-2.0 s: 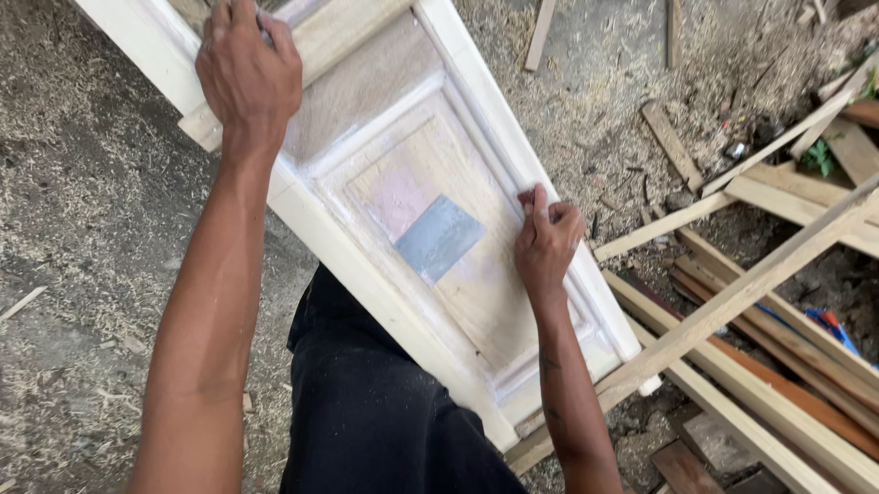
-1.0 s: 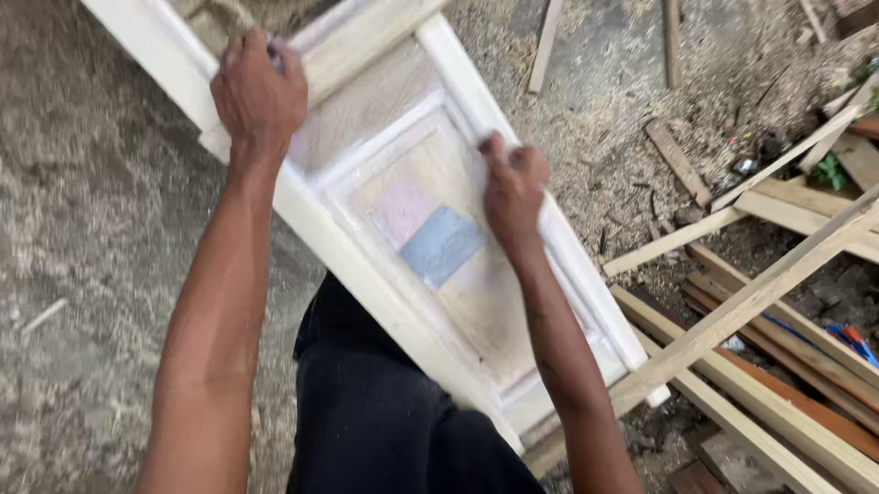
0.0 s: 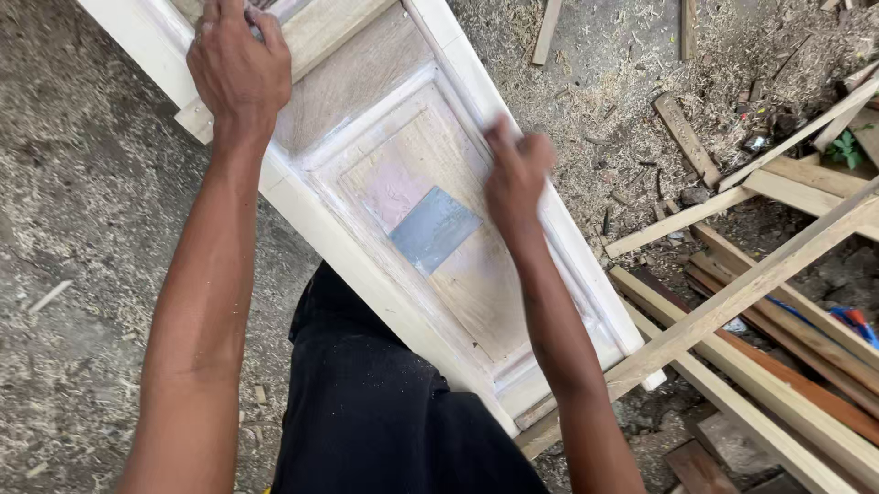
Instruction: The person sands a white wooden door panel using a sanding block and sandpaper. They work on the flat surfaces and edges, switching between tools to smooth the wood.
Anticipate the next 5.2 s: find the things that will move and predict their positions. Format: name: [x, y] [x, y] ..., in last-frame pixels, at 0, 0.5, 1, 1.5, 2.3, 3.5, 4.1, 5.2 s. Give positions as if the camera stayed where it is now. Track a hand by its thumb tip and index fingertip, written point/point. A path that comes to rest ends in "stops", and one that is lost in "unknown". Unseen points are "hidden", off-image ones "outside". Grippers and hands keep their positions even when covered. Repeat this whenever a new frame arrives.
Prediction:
small folded red sandpaper: [492, 132] [564, 220] [500, 92] [527, 140] [580, 255] [573, 222] [544, 175] [578, 225]
left hand: [252, 19]/[248, 12] [251, 3]/[249, 9] outside outside outside outside outside outside
right hand: [498, 138]/[489, 127] [565, 217]/[571, 197] [511, 107]/[502, 78] [540, 165]/[533, 145] [574, 258]/[586, 257] [568, 214]/[577, 224] [539, 174]/[550, 188] [575, 216]/[582, 226]

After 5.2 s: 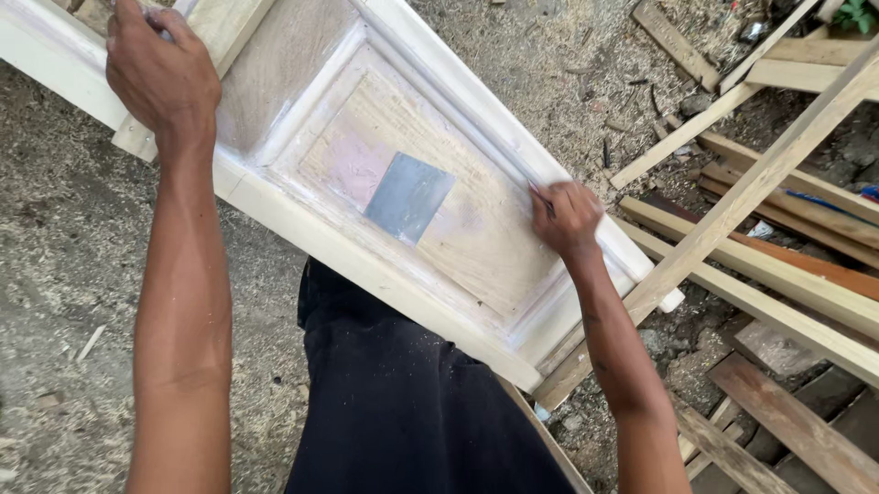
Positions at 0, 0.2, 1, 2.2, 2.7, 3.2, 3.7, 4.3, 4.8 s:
small folded red sandpaper: [540, 196] [424, 83] [459, 92] [426, 101] [438, 127] [400, 102] [387, 89] [385, 95] [375, 85]
left hand: [154, 17]/[154, 17] [161, 25]/[160, 33] [212, 8]/[209, 17] [180, 12]/[172, 2] [159, 25]/[142, 21] [194, 62]/[165, 58] [186, 61]/[161, 61] [185, 58]/[157, 54] [191, 60]/[165, 56]
right hand: [534, 189]/[544, 196] [423, 88]/[436, 94] [455, 99]/[462, 95] [426, 99]/[428, 97] [437, 127]/[439, 122] [396, 102]/[403, 98] [389, 92]/[392, 87] [385, 92]/[388, 88] [381, 92]/[384, 90]

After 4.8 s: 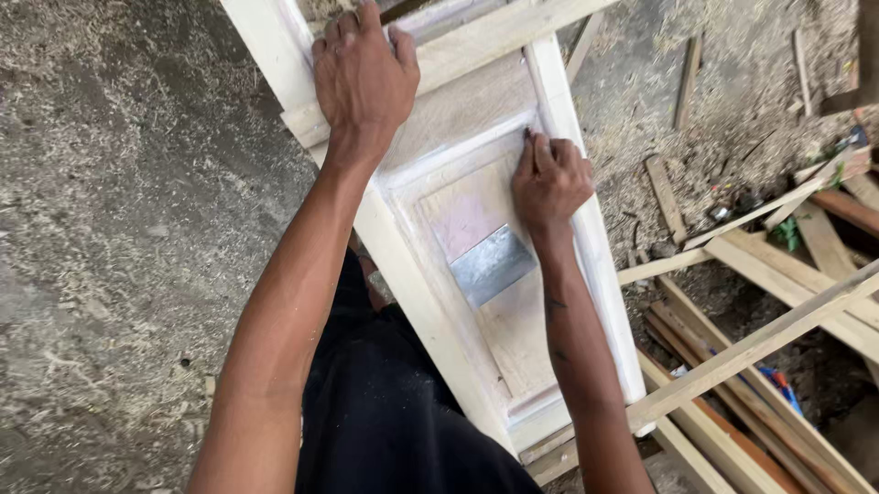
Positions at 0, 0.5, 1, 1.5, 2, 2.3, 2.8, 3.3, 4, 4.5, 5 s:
small folded red sandpaper: [530, 136] [538, 150] [535, 146] [517, 131] [530, 154] [517, 163] [507, 134] [514, 150] [511, 140] [536, 177] [572, 265]
left hand: [393, 28]/[367, 7] [387, 21]/outside [386, 22]/outside [379, 28]/[346, 2] [371, 14]/outside [357, 13]/outside [361, 33]/[338, 11] outside [353, 9]/outside outside outside
right hand: [531, 145]/[535, 144] [537, 153]/[547, 149] [537, 153]/[545, 151] [519, 135]/[524, 131] [530, 153]/[538, 152] [515, 162]/[524, 159] [505, 137]/[511, 138] [514, 153]/[518, 152] [513, 147]/[514, 144] [535, 180]/[539, 178] [570, 261]/[575, 263]

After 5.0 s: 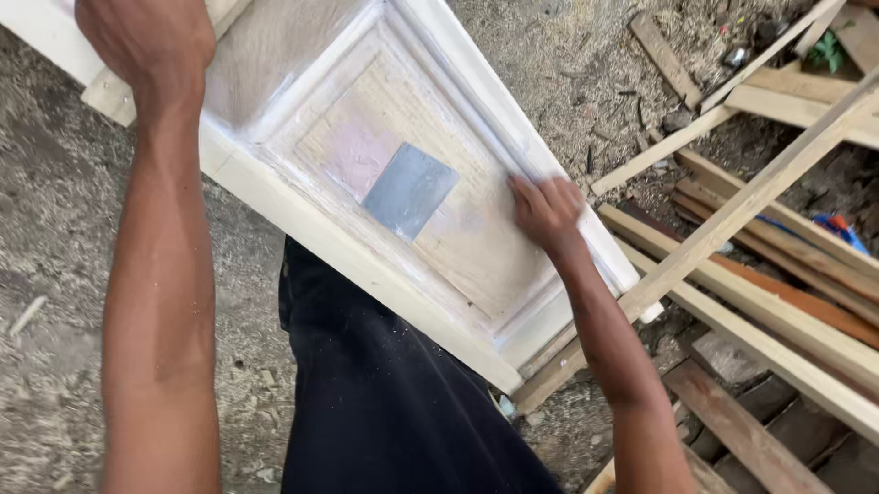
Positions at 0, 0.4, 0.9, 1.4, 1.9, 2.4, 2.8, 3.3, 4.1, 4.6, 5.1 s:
small folded red sandpaper: [514, 182] [566, 219] [586, 336] [565, 376] [582, 263] [575, 236] [577, 230] [570, 217] [577, 270] [567, 262] [566, 250]
left hand: outside outside [565, 190]/[540, 135] [565, 249]/[591, 228] [551, 169]/[556, 120] [540, 167]/[532, 118] [502, 166]/[495, 110] [512, 189]/[515, 142] [506, 208]/[516, 159] [511, 204]/[521, 153] [524, 201]/[540, 153]
right hand: [511, 179]/[516, 179] [561, 215]/[568, 226] [587, 335]/[598, 336] [574, 374]/[578, 374] [588, 270]/[594, 276] [571, 224]/[581, 239] [558, 208]/[574, 234] [567, 197]/[569, 223] [571, 234]/[565, 265] [573, 233]/[567, 266] [566, 232]/[573, 257]

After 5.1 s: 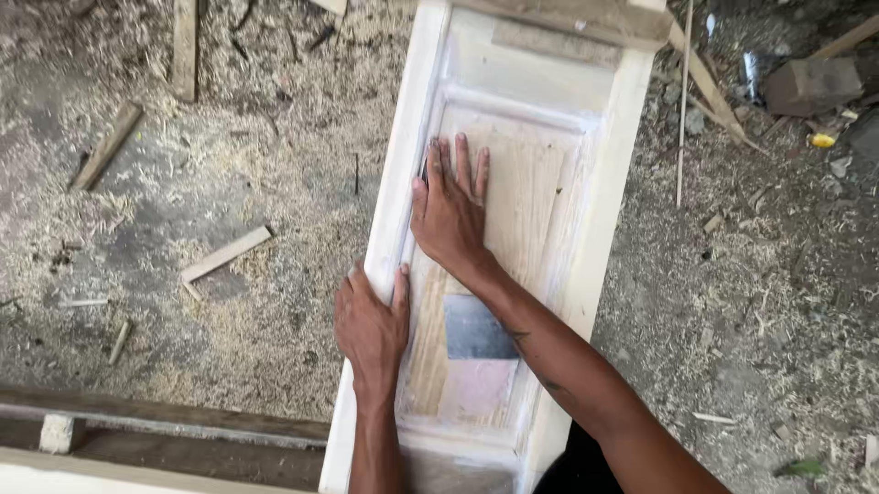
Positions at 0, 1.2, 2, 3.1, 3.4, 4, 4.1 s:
small folded red sandpaper: [431, 155] [444, 99] [450, 128] [460, 118] [455, 101] [441, 114] [433, 134]
right hand: [413, 174]/[436, 135] [434, 106]/[442, 119] [438, 139]/[442, 141] [462, 110]/[481, 86] [455, 100]/[472, 73] [431, 143]/[446, 105] [428, 160]/[445, 116]

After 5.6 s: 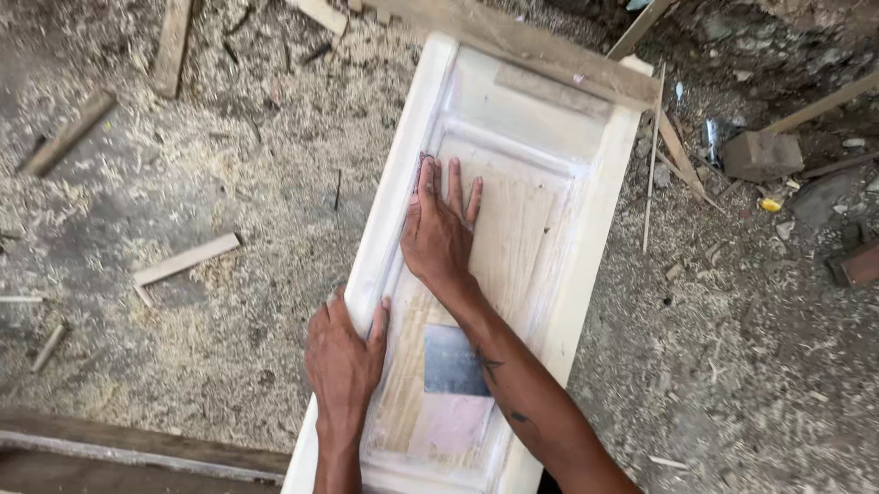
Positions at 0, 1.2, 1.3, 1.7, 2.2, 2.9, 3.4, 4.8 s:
small folded red sandpaper: [424, 167] [429, 162] [437, 127] [428, 189] [438, 148] [433, 163] [425, 184] [431, 149]
left hand: [384, 299]/[340, 286] [396, 281]/[347, 267] [396, 292]/[347, 280] [391, 294]/[342, 282] [388, 291]/[340, 277] [386, 298]/[340, 285] [381, 286]/[335, 271] [348, 262]/[333, 246]
right hand: [415, 189]/[434, 146] [413, 181]/[436, 143] [421, 160]/[441, 124] [416, 207]/[453, 158] [432, 176]/[442, 136] [421, 184]/[439, 132] [414, 204]/[431, 152] [421, 175]/[439, 130]

